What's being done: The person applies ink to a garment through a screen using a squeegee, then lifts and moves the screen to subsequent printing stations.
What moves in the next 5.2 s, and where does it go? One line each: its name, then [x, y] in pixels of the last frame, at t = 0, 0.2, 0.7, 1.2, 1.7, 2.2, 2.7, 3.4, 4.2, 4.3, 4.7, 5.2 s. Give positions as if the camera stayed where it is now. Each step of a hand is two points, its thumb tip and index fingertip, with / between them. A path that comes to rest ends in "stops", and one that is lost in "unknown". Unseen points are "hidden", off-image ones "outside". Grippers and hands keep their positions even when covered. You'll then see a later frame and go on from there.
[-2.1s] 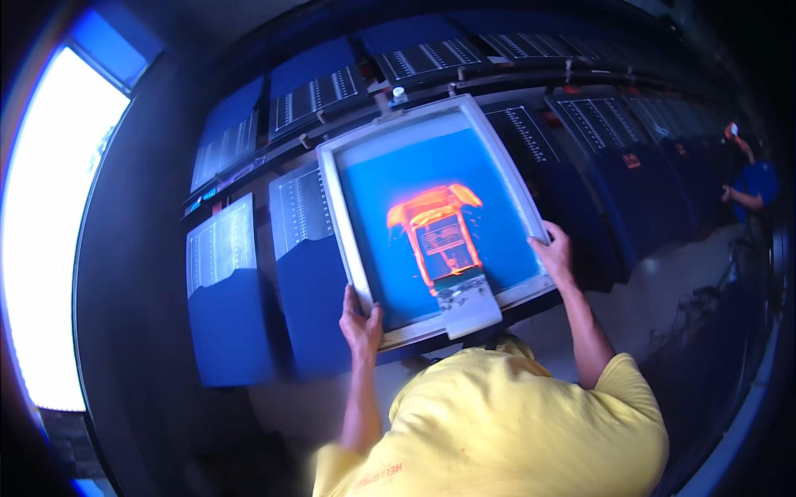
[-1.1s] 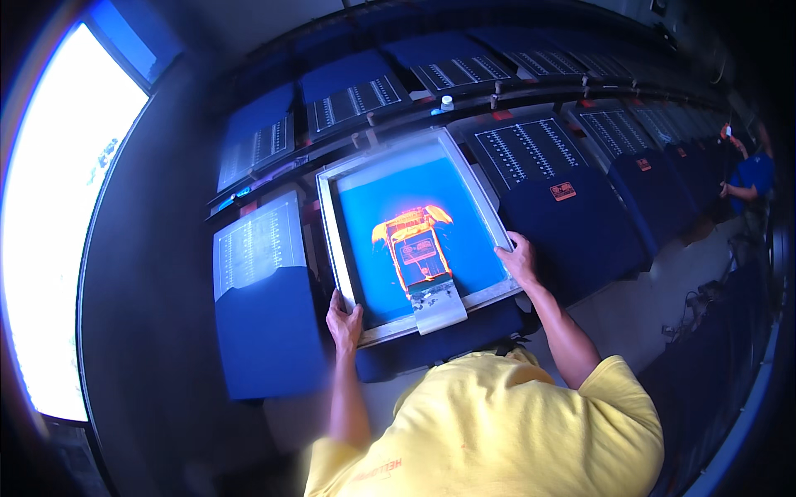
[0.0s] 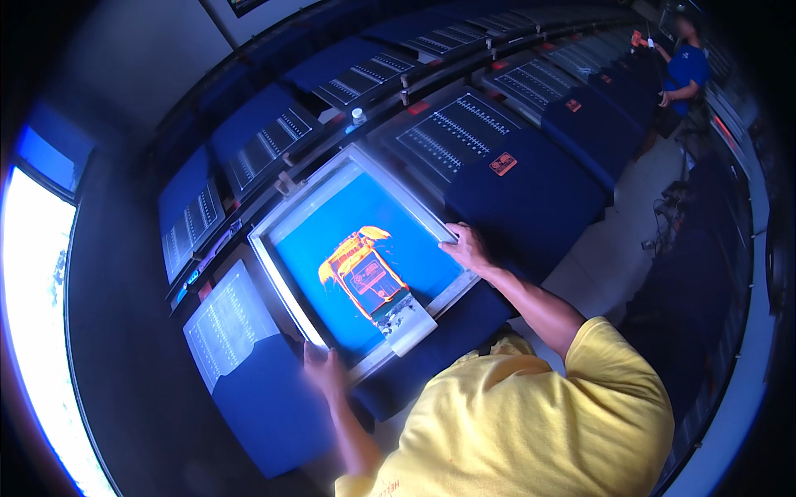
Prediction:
metal-framed blue printing screen: [356, 258] [355, 256] [363, 251] [369, 247] [360, 271] [336, 293] [336, 293] [336, 293] [347, 266] [351, 262] stops
metal-handled squeegee: [404, 323] [402, 322] [413, 321] [420, 313] [403, 342] [367, 345] [323, 292] [372, 347] [389, 336] [394, 333] [389, 330] [384, 346]
left hand: [332, 350]/[306, 342] [331, 349]/[306, 341] [341, 348]/[314, 338] [351, 336]/[323, 329] [332, 386]/[319, 377] [359, 397]/[377, 395] [352, 398]/[366, 402] [356, 384]/[369, 388] [310, 376]/[288, 372] [315, 371]/[293, 367] [312, 365]/[292, 362] [357, 393]/[349, 377]
right hand: [441, 243]/[449, 225] [439, 244]/[448, 227] [450, 237]/[458, 223] [468, 223]/[468, 213] [425, 364]/[406, 342] [366, 370]/[353, 363] [317, 317]/[308, 308] [375, 374]/[352, 361] [420, 271]/[429, 254] [422, 265]/[431, 252] [418, 262]/[427, 247] [404, 370]/[376, 359]

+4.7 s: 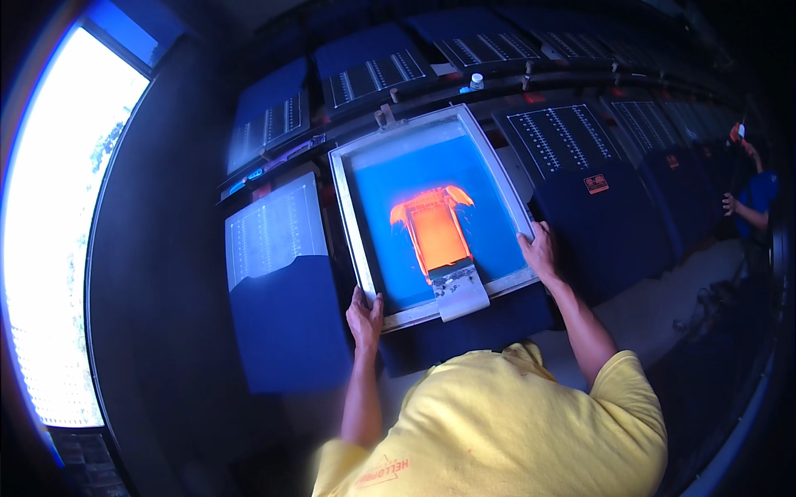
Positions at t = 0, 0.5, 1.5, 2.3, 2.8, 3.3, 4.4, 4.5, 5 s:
metal-handled squeegee: [458, 291] [450, 306] [415, 222] [420, 226] [420, 244] [433, 326] [448, 308] [451, 306] [432, 322]
left hand: [380, 295]/[357, 286] [422, 339]/[422, 320] [396, 234]/[399, 222] [400, 234]/[402, 225] [397, 260]/[402, 246] [424, 356]/[424, 338] [366, 312]/[342, 296] [369, 309]/[347, 293] [341, 324]/[322, 304]
right hand: [520, 236]/[531, 226] [474, 333]/[457, 311] [427, 221]/[422, 218] [430, 227]/[426, 220] [433, 244]/[427, 240] [444, 345]/[436, 329] [511, 249]/[522, 237] [513, 248]/[523, 236] [497, 267]/[506, 251]

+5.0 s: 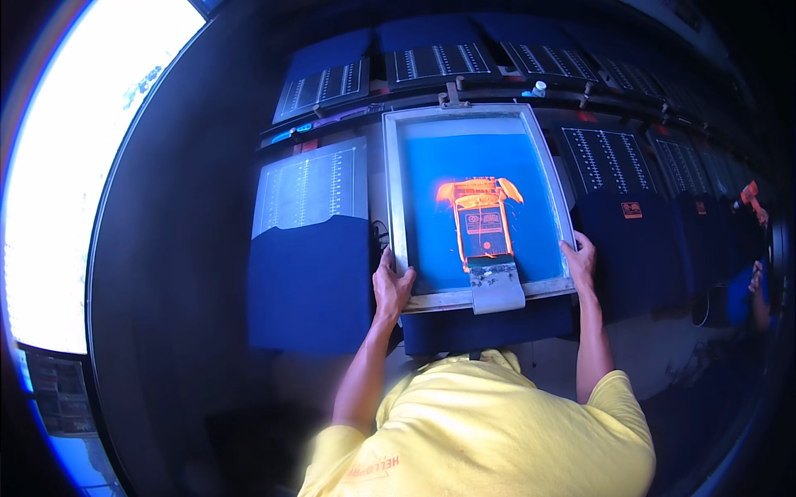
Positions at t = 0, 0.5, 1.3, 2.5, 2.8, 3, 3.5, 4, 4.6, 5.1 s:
metal-framed blue printing screen: [475, 203] [475, 198] [481, 202] [487, 195] [490, 194] [496, 194] [496, 196] [479, 203] stops
metal-handled squeegee: [495, 285] [513, 244] [527, 303] [549, 271] [562, 267] [581, 262] [598, 271] [526, 278] [487, 205] [488, 234]
left hand: [411, 267]/[391, 244] [433, 227]/[410, 210] [446, 292]/[423, 269] [480, 255]/[455, 237] [503, 251]/[473, 234] [535, 248]/[507, 233] [522, 249]/[508, 236] [505, 306]/[517, 313] [480, 303]/[489, 315] [478, 295]/[486, 307]
right hand: [562, 242]/[569, 230] [570, 206]/[580, 193] [591, 260]/[599, 247] [601, 230]/[611, 222] [609, 226]/[617, 219] [621, 221]/[629, 215] [636, 229]/[642, 220] [546, 295]/[538, 274] [500, 213]/[496, 198] [502, 240]/[496, 226]

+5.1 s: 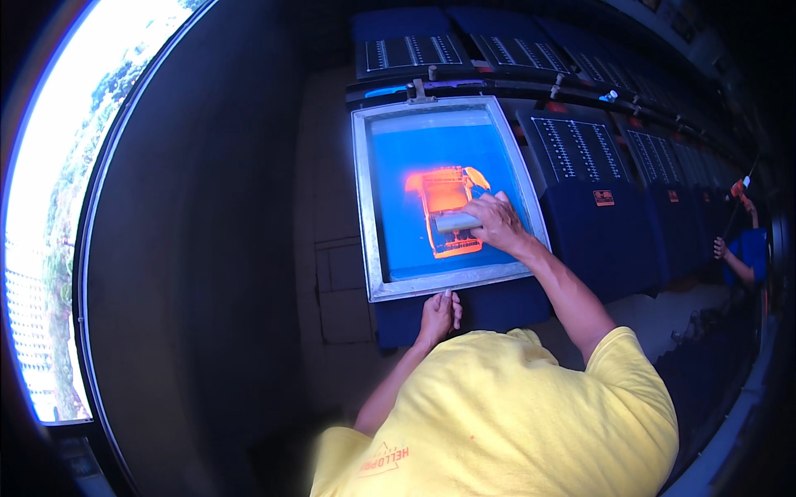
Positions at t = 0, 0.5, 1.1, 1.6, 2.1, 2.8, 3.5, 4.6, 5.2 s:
metal-handled squeegee: [458, 222] [489, 258] [504, 262] [510, 259] [496, 262] [470, 235] [473, 232] [492, 175] [506, 259]
left hand: [449, 288]/[458, 300] [473, 287]/[481, 297] [420, 253]/[396, 239] [423, 246]/[397, 233] [463, 281]/[464, 259] [454, 249]/[460, 232] [457, 245]/[461, 227] [470, 177]/[477, 168] [490, 286]/[500, 266]
right hand: [473, 228]/[466, 213] [502, 286]/[500, 257] [564, 222]/[574, 212] [567, 216]/[575, 207] [515, 291]/[506, 262] [487, 236]/[482, 229] [489, 232]/[482, 221] [508, 176]/[506, 172] [513, 286]/[515, 257]

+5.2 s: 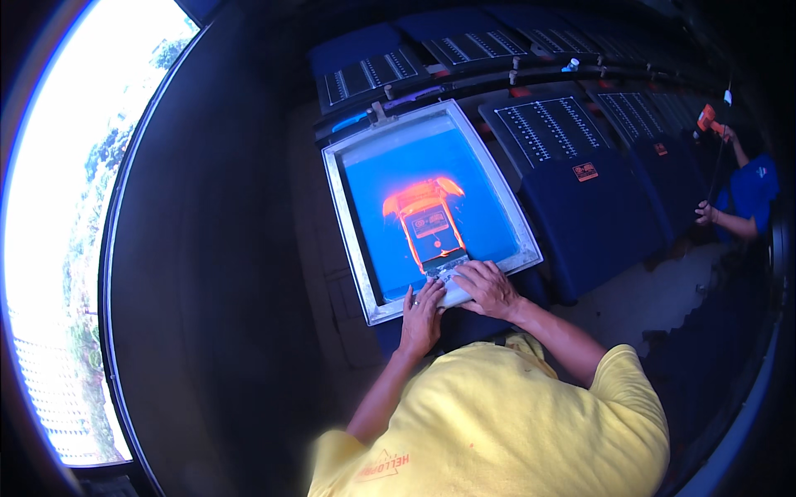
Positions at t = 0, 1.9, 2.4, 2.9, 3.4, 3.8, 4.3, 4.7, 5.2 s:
metal-framed blue printing screen: [424, 207] [563, 232] [663, 298] [710, 357] [714, 396] [711, 414] stops
metal-handled squeegee: [450, 281] [665, 341] [694, 394] [716, 404] [724, 404] [726, 395] [730, 387] stops
left hand: [440, 308]/[444, 288] [617, 339]/[603, 325] [689, 342]/[684, 329] [730, 346]/[730, 329] [741, 356]/[743, 348] [740, 361]/[742, 361] [742, 362]/[742, 364] stops
right hand: [463, 304]/[457, 278] [689, 287]/[692, 274] [715, 385]/[719, 381] [717, 430]/[717, 432] [710, 448]/[707, 455] [709, 444]/[704, 455] [718, 430]/[713, 441] stops

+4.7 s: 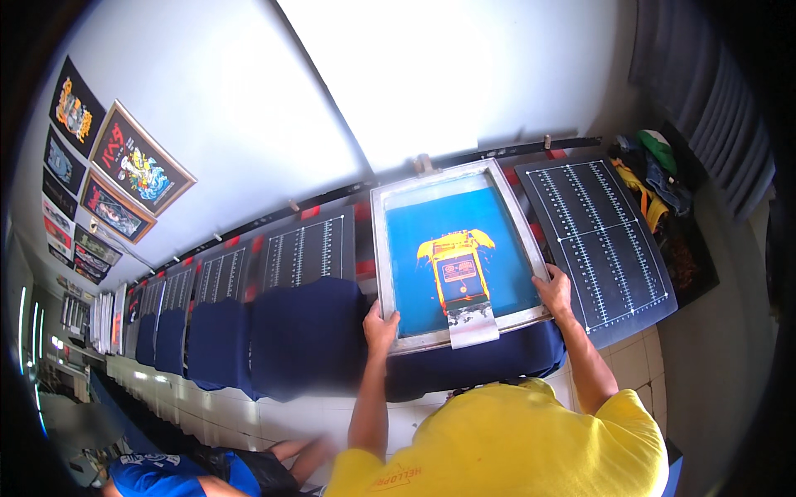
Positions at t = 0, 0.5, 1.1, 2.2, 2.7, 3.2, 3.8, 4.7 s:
metal-handled squeegee: [470, 323] [458, 317] [461, 324] [454, 267] [441, 243] [455, 314] [458, 319] [460, 317]
left hand: [396, 311]/[388, 299] [389, 303]/[382, 290] [391, 311]/[384, 300] [446, 341]/[459, 350] [444, 341]/[454, 351] [444, 338]/[454, 348] [394, 331]/[398, 327] [393, 313]/[380, 303]
right hand: [534, 278]/[544, 266] [521, 275]/[531, 263] [526, 280]/[538, 270] [467, 277]/[461, 260] [455, 250]/[448, 235] [475, 331]/[463, 311] [512, 286]/[521, 267] [520, 279]/[533, 261]

